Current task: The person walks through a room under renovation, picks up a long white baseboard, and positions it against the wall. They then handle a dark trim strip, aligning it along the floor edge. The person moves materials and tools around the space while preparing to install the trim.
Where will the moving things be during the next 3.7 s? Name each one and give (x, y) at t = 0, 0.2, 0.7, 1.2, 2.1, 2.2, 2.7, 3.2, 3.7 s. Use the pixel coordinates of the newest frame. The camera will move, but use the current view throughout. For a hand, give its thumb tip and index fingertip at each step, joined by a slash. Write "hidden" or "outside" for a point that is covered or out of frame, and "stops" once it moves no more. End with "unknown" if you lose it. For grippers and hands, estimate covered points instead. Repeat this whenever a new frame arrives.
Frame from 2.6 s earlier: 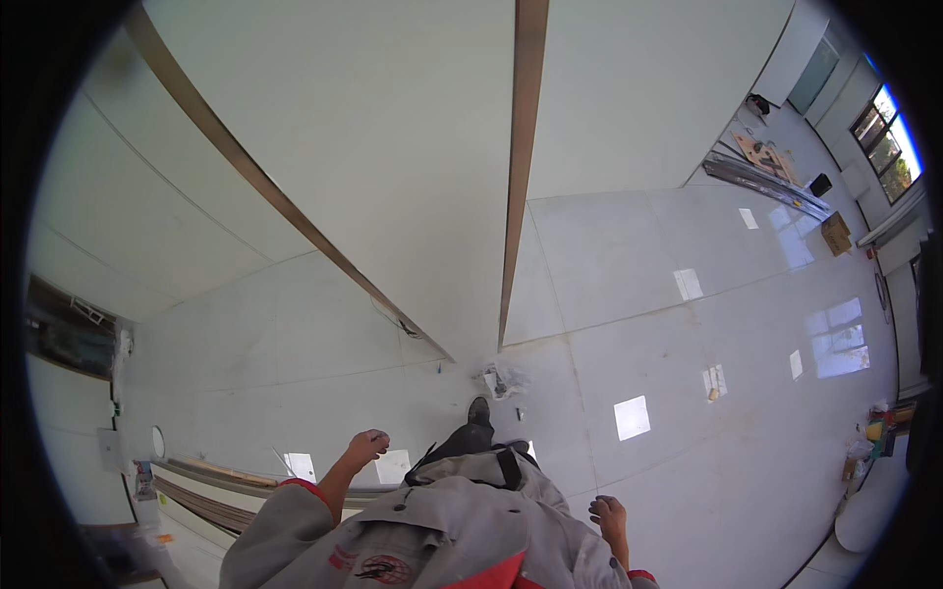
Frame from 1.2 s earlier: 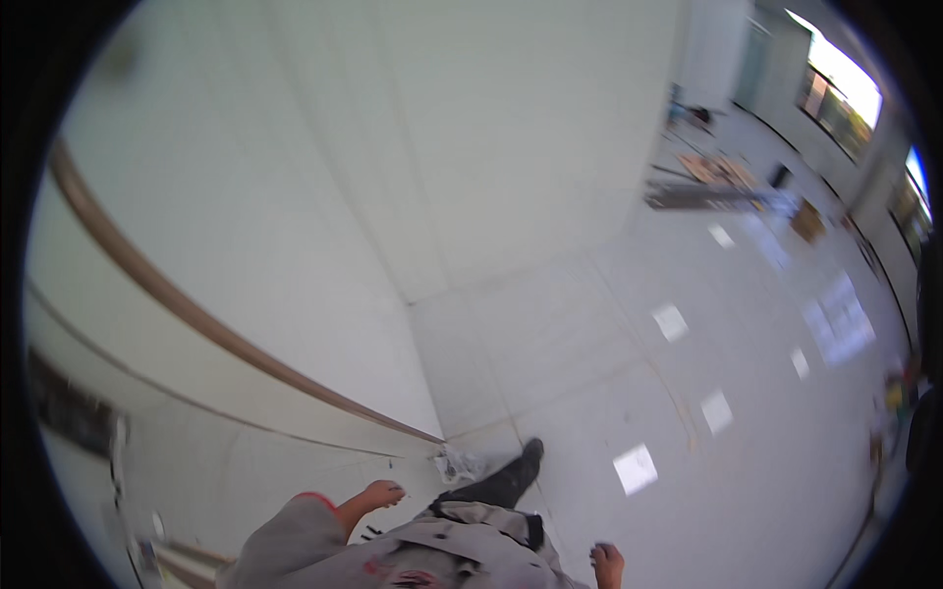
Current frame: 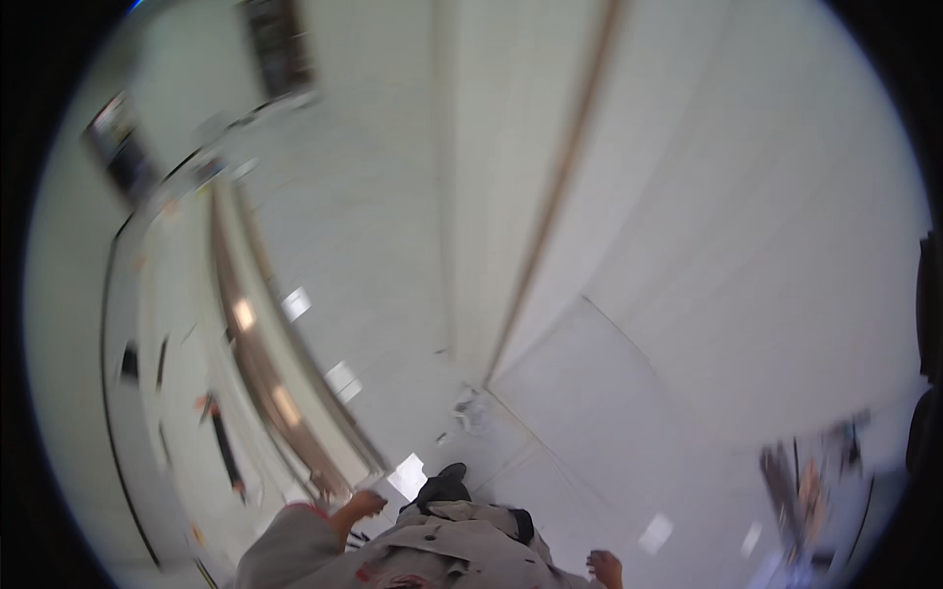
left hand: (382, 506)/(378, 510) (377, 492)/(373, 489) (533, 466)/(525, 464) (626, 476)/(618, 469) (785, 451)/(781, 452) (787, 451)/(782, 453) (814, 434)/(811, 435) (821, 441)/(816, 438) (792, 451)/(792, 447)
right hand: (593, 554)/(590, 553) (580, 576)/(578, 573) outside (727, 570)/(723, 569) (789, 543)/(783, 545) (808, 530)/(804, 531) (819, 508)/(815, 511) (819, 484)/(817, 484) (812, 487)/(811, 486)

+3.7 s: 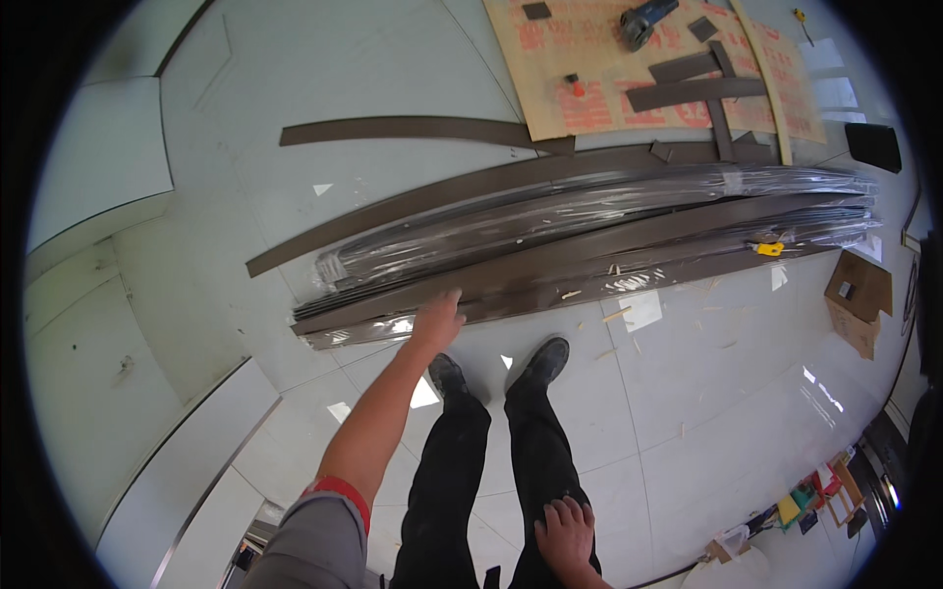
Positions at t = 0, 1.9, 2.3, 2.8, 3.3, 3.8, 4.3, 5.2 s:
long dark brown trim strip: (553, 255) outside hidden hidden hidden outside outside outside
left hand: (463, 321)/(457, 294) (184, 458)/(172, 454) unknown
right hand: (541, 522)/(551, 507) (508, 542)/(520, 527) unknown

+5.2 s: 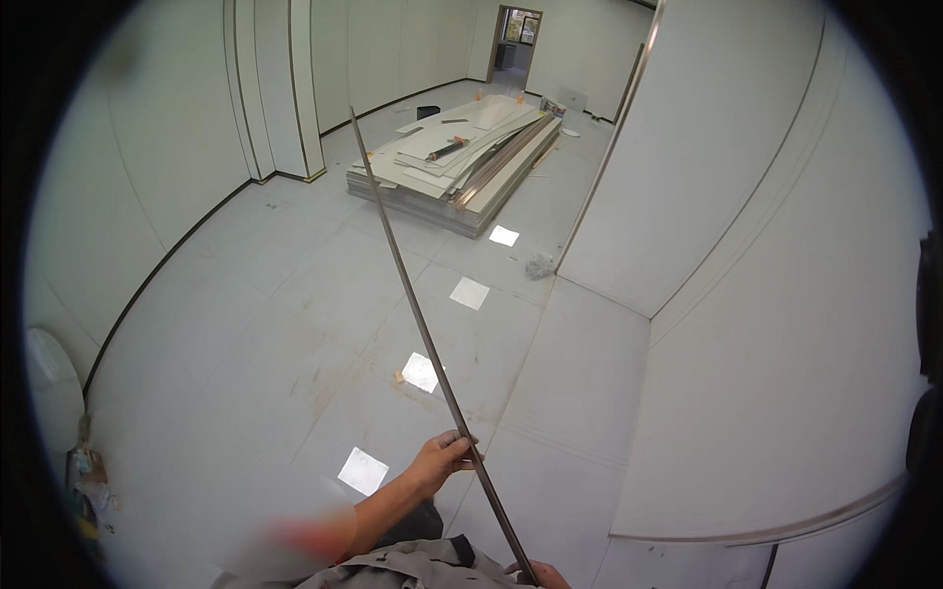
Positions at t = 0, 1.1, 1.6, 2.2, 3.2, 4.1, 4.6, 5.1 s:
long dark brown trim strip: (467, 439) (546, 185) (552, 153) (583, 126) (631, 107) (634, 92) (615, 128) (621, 118)
left hand: (467, 440)/(476, 441) (416, 247)/(412, 251) (468, 147)/(466, 150) (514, 136)/(512, 137) (584, 121)/(582, 123) (617, 106)/(621, 107) (618, 117)/(618, 117) (613, 121)/(613, 121)
right hand: (521, 576)/(513, 576) (554, 202)/(551, 206) (554, 152)/(554, 155) (578, 113)/(578, 115) (613, 96)/(615, 97) (620, 85)/(621, 87) (618, 86)/(620, 89) (624, 115)/(625, 115)

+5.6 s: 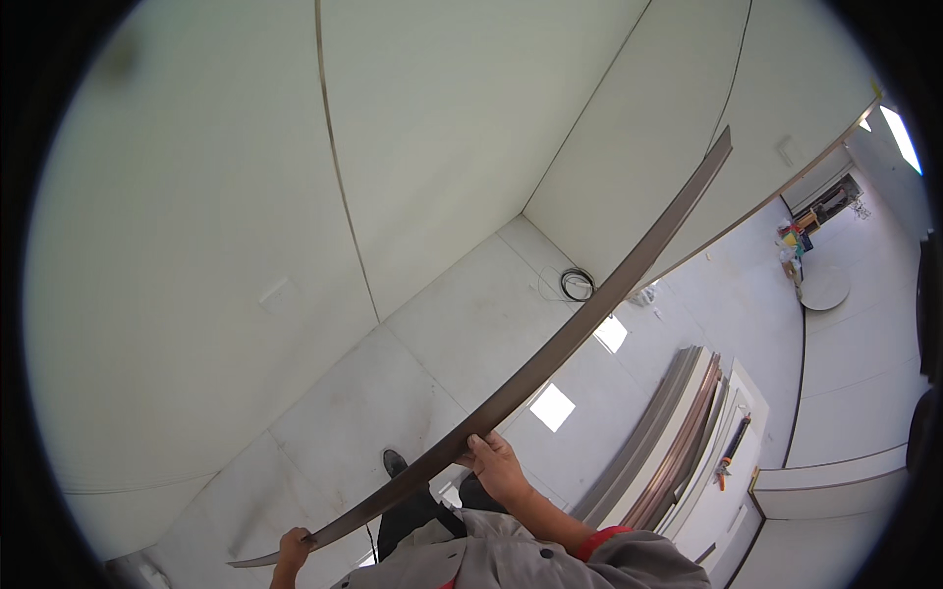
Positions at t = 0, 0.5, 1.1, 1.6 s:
long dark brown trim strip: (474, 427) (403, 399) (410, 344) (405, 342)
left hand: (317, 543)/(314, 539) (319, 499)/(320, 497) (333, 426)/(333, 422) (358, 476)/(354, 467)
right hand: (471, 443)/(459, 438) (452, 487)/(458, 478) (475, 484)/(474, 477) (471, 478)/(469, 473)

